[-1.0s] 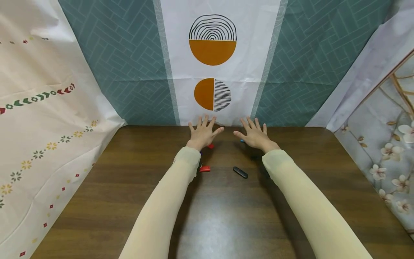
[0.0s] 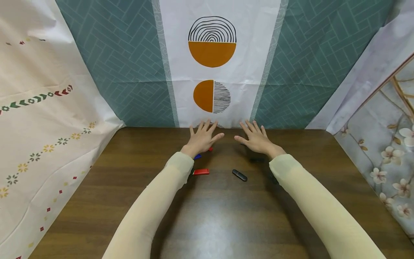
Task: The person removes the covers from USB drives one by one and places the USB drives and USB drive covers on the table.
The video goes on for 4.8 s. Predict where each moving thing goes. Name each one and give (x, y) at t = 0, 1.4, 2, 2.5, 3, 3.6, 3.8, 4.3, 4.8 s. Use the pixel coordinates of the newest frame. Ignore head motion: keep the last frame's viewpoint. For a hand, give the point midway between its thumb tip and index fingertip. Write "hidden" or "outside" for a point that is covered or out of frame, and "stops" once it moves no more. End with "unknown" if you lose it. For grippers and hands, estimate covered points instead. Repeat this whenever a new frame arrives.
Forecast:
right hand: (236, 129) (236, 136) (237, 140) (239, 146) (240, 153) (240, 163) (239, 167) (239, 174) (239, 178)

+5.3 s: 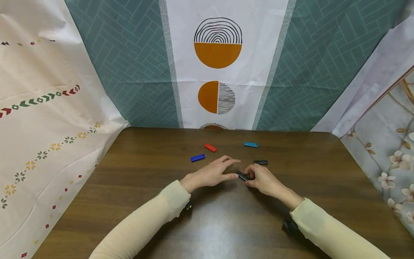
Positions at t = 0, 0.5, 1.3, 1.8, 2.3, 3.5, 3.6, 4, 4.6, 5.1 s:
black USB drive: (245, 177) (245, 177) (237, 164) (233, 156) (231, 152) stops
black USB cap: (239, 173) (240, 175) (230, 162) (226, 155) (224, 151) stops
left hand: (238, 169) (238, 169) (230, 159) (225, 153) (224, 152) stops
right hand: (243, 179) (244, 178) (236, 165) (233, 158) (230, 153) (228, 149) (229, 148) stops

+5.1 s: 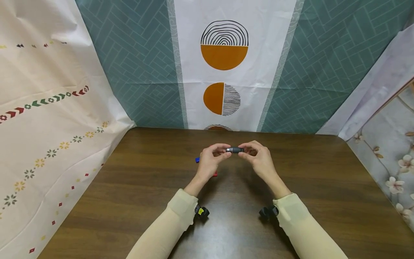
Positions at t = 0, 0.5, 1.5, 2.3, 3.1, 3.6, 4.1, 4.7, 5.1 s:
black USB drive: (237, 150) (237, 150) (238, 150) (242, 147) (246, 146) (247, 144) (249, 142) (247, 141) (245, 140)
black USB cap: (228, 150) (228, 150) (228, 150) (226, 147) (228, 147) (230, 144) (231, 143) (232, 141) (231, 139)
left hand: (229, 150) (229, 150) (229, 150) (226, 147) (228, 148) (230, 145) (231, 143) (231, 141) (230, 139)
right hand: (237, 151) (237, 151) (239, 151) (243, 148) (246, 147) (249, 145) (250, 143) (248, 141) (247, 140)

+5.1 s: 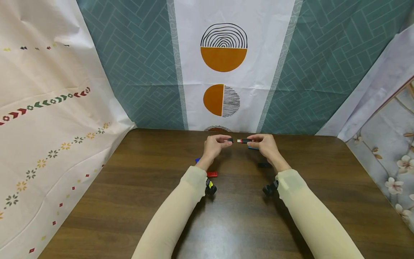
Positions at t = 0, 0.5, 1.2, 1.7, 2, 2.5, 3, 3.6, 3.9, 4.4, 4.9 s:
black USB drive: (245, 141) (243, 142) (241, 147) (239, 150) stops
black USB cap: (230, 140) (230, 141) (229, 147) (229, 149) (229, 150) (229, 150) (229, 150) hidden hidden hidden hidden
left hand: (230, 140) (230, 141) (228, 146) (228, 149) (228, 149) (228, 150) (229, 150) (230, 148) (232, 147) (237, 145) (241, 145)
right hand: (246, 141) (244, 141) (241, 146) (240, 149) (241, 151) (241, 150) (241, 149) (250, 146) (254, 145) (258, 146) (258, 147)

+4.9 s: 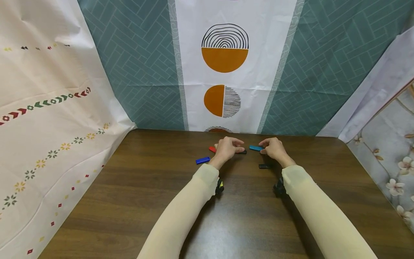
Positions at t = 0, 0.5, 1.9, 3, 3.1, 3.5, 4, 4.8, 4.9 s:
light blue USB drive: (257, 148) (257, 148) (250, 147) (240, 153) stops
light blue USB cap: (252, 147) (252, 147) (244, 146) (232, 152) stops
left hand: (242, 146) (244, 147) (237, 146) (231, 151) stops
right hand: (259, 148) (258, 149) (251, 148) (241, 154) stops

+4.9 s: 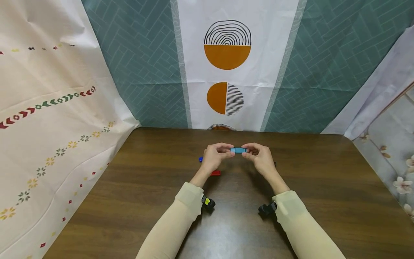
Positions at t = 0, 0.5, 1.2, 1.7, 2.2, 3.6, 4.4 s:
light blue USB cap: (233, 150) (233, 150) (233, 151) (225, 144) (228, 148) (232, 150) (233, 153)
left hand: (233, 150) (232, 151) (232, 151) (225, 145) (228, 148) (232, 151) (233, 153)
right hand: (240, 151) (240, 151) (241, 152) (250, 148) (249, 148) (250, 150) (247, 152)

